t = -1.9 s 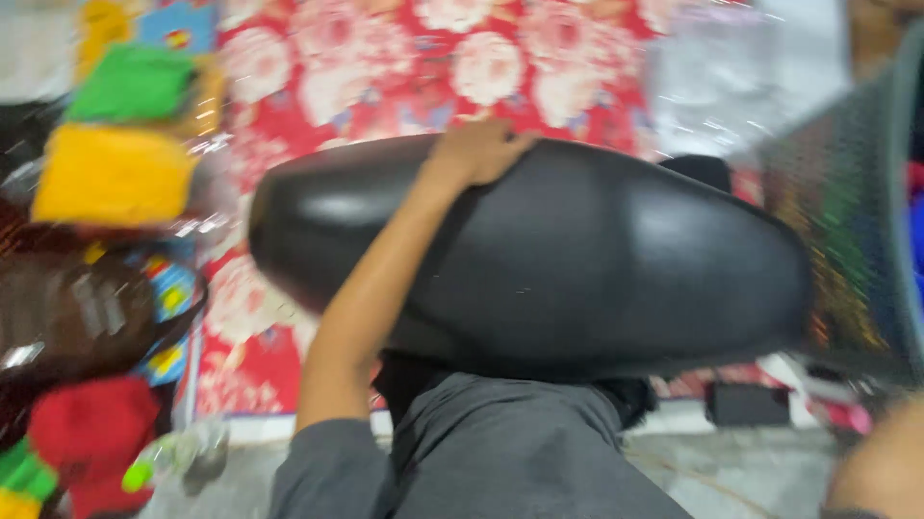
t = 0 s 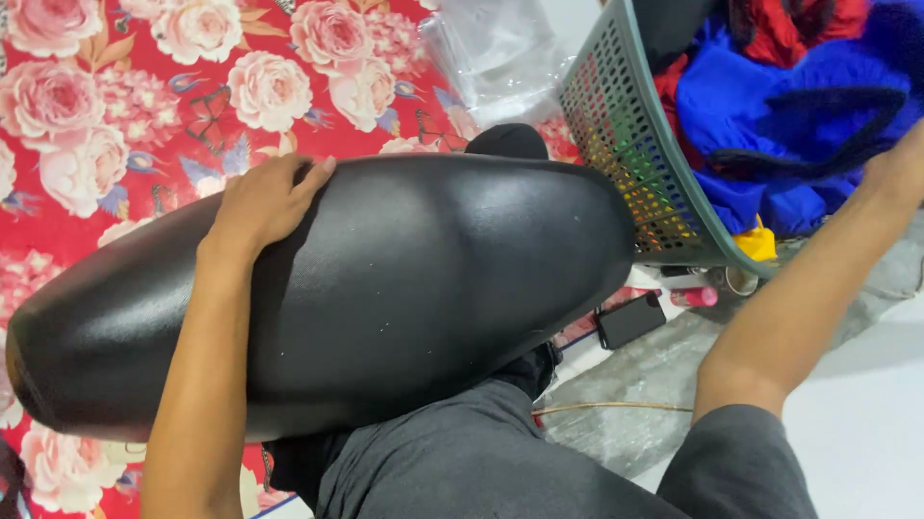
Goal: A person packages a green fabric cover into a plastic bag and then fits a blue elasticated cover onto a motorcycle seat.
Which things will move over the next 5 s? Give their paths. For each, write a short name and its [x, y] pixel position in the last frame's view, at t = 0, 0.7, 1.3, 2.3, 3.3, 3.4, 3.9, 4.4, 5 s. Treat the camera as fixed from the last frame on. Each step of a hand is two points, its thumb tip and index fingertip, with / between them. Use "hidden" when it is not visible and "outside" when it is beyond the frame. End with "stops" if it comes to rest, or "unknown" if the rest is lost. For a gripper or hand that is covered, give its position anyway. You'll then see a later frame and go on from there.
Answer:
blue elasticated seat cover: hidden [802, 118] [461, 269] [343, 327] [293, 334] [267, 328] [231, 301] [334, 273] [347, 297]
left hand: [335, 156]/[310, 165] [325, 148]/[314, 117] [135, 330]/[150, 306] outside outside outside unknown

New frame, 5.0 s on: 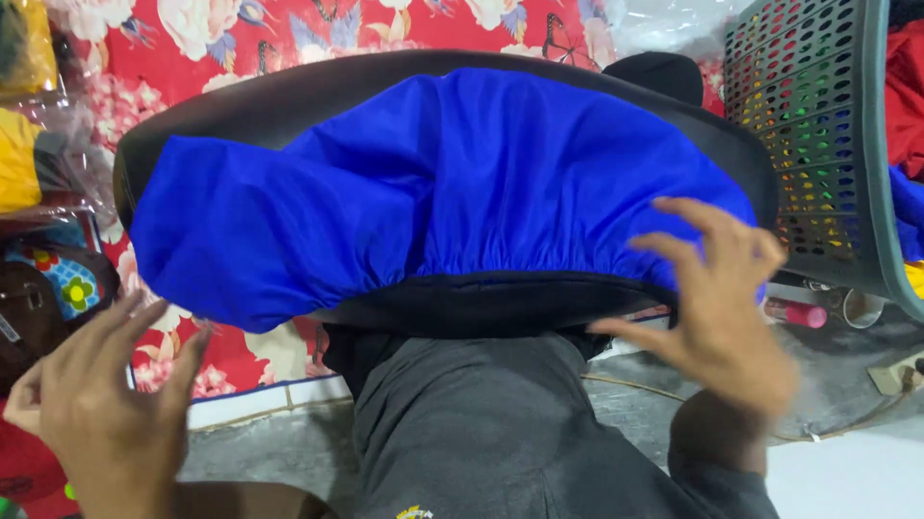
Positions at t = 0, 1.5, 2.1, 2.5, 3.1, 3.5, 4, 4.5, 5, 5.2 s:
blue elasticated seat cover: [440, 195] [472, 184] [467, 184] [469, 185] [474, 189] [469, 188] [465, 188] [461, 189] [456, 196] [456, 199]
left hand: [200, 322]/[162, 307] [453, 256]/[466, 249] [459, 265]/[454, 250] [448, 298]/[440, 273] [434, 256]/[430, 229] [435, 228]/[436, 231] [448, 223]/[445, 230] [448, 246]/[450, 231] [428, 243]/[426, 249] [436, 252]/[442, 262]
right hand: [594, 332]/[633, 240] [512, 236]/[489, 243] [505, 235]/[471, 240] [509, 232]/[478, 233] [505, 234]/[483, 215] [486, 241]/[473, 252] [485, 241]/[470, 251] [483, 257]/[475, 240] [531, 223]/[524, 244] [561, 224]/[556, 244]

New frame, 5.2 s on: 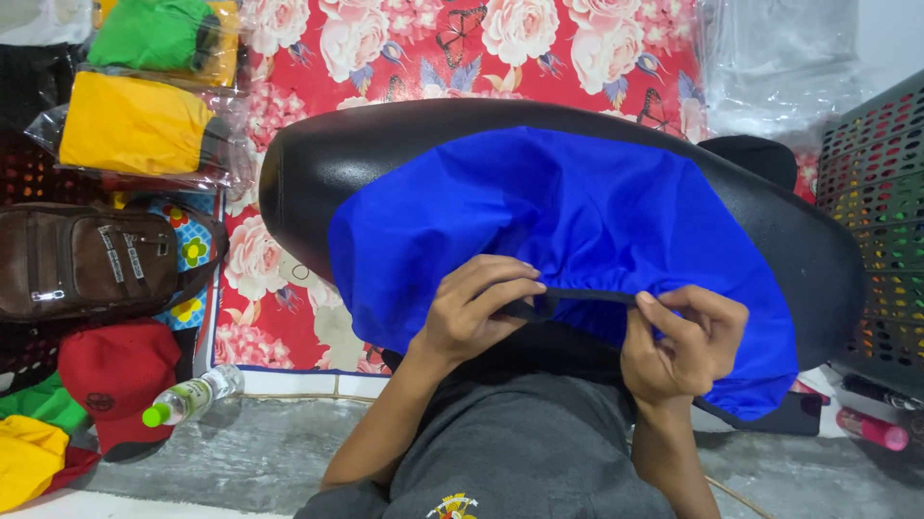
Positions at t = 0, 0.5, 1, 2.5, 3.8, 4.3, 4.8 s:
blue elasticated seat cover: [556, 238] [554, 248] [561, 235] [572, 235] [546, 230] [590, 230] [572, 228]
left hand: [536, 278]/[543, 287] [567, 359]/[551, 351] [531, 282]/[531, 273] [553, 285]/[556, 296] [482, 234]/[485, 260] [498, 252]/[510, 257] [609, 317]/[607, 297]
right hand: [650, 279]/[643, 295] [661, 287]/[659, 303] [643, 286]/[643, 304] [650, 283]/[642, 308] [703, 278]/[693, 305] [668, 292]/[667, 296] [677, 304]/[682, 327]

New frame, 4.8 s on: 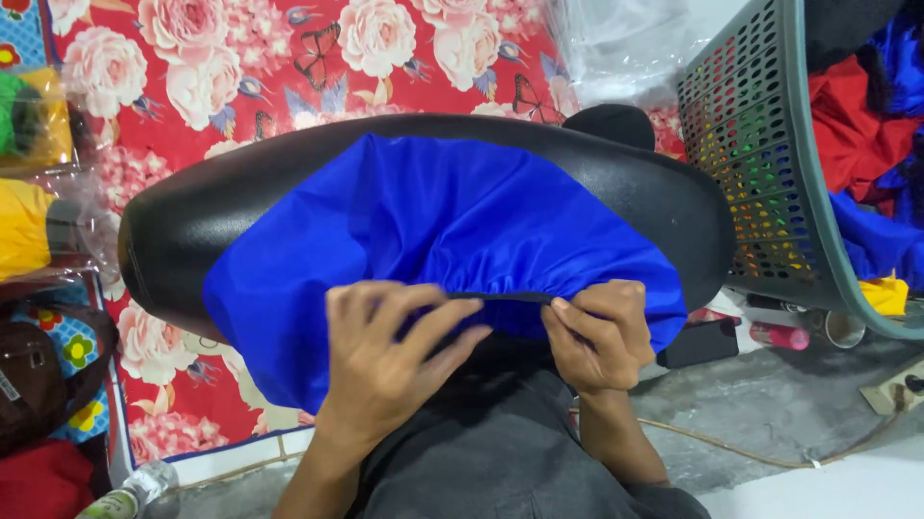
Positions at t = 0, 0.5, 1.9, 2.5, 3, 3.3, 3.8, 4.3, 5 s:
blue elasticated seat cover: [433, 242] [440, 244] [421, 253] [411, 249] [436, 248] [433, 244] [419, 241] [429, 247] [409, 253]
left hand: [487, 321]/[474, 305] [446, 276]/[450, 289] [349, 270]/[362, 294] [357, 278]/[358, 293] [300, 256]/[308, 267] [438, 323]/[393, 260] [445, 263]/[446, 286] [362, 253]/[373, 273] [399, 286]/[404, 290]
right hand: [554, 288]/[559, 311] [551, 278]/[550, 297] [617, 265]/[608, 304] [572, 269]/[580, 282] [614, 277]/[606, 291] [570, 271]/[578, 289] [551, 273]/[554, 288] [595, 293]/[589, 295] [582, 273]/[573, 308]

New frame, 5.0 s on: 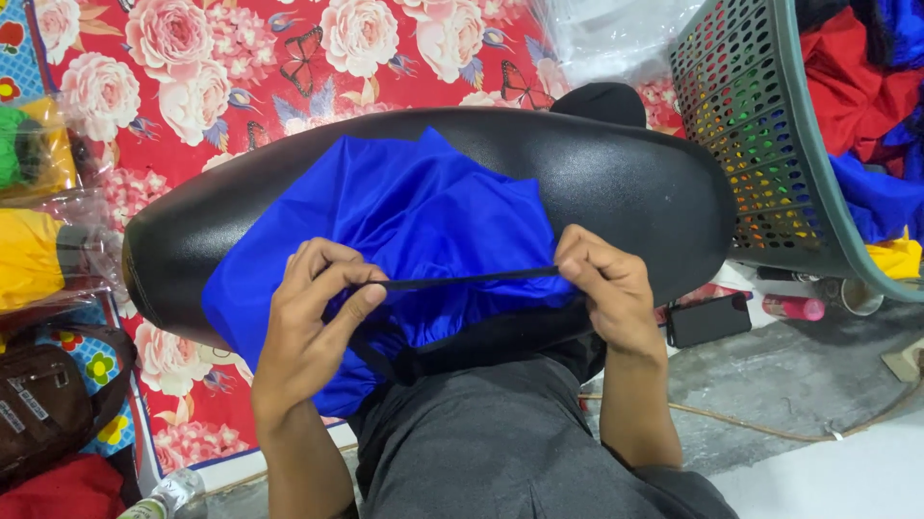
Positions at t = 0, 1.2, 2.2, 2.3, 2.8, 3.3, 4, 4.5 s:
blue elasticated seat cover: [390, 248] [390, 239] [454, 232] [448, 235] [461, 246] [453, 250] stops
left hand: [381, 282]/[387, 285] [464, 332]/[428, 296] [238, 279]/[240, 309] [252, 280]/[253, 305] [250, 279]/[257, 287] [315, 282]/[326, 298] [369, 286]/[365, 278] [331, 282]/[318, 264]
right hand: [567, 255]/[561, 291] [549, 273]/[563, 279] [675, 216]/[652, 222] [633, 226]/[619, 226] [623, 228]/[615, 231] [572, 267]/[568, 271] [564, 248]/[565, 240] [562, 238]/[572, 251]

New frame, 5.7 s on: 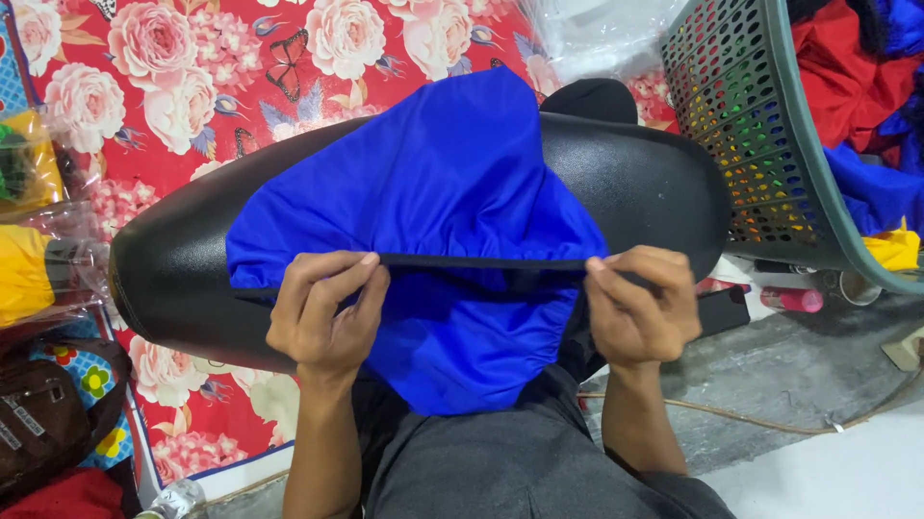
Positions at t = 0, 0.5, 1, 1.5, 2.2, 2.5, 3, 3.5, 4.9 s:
blue elasticated seat cover: [440, 238] [448, 225] [444, 233] [445, 226] [441, 233] [437, 232] [439, 221] [444, 217] [392, 251]
left hand: [373, 242]/[377, 262] [300, 305]/[298, 330] [274, 299]/[289, 317] [397, 297]/[406, 289] [362, 272]/[373, 311] [343, 250]/[357, 283] [386, 286]/[398, 275] [397, 309]/[387, 276] [170, 292]/[186, 324]
right hand: [588, 251]/[589, 270] [682, 223]/[676, 233] [656, 239]/[650, 251] [596, 245]/[597, 251] [529, 281]/[523, 296] [550, 247]/[545, 273] [532, 267]/[521, 256] [530, 255]/[531, 275] [674, 288]/[675, 291]

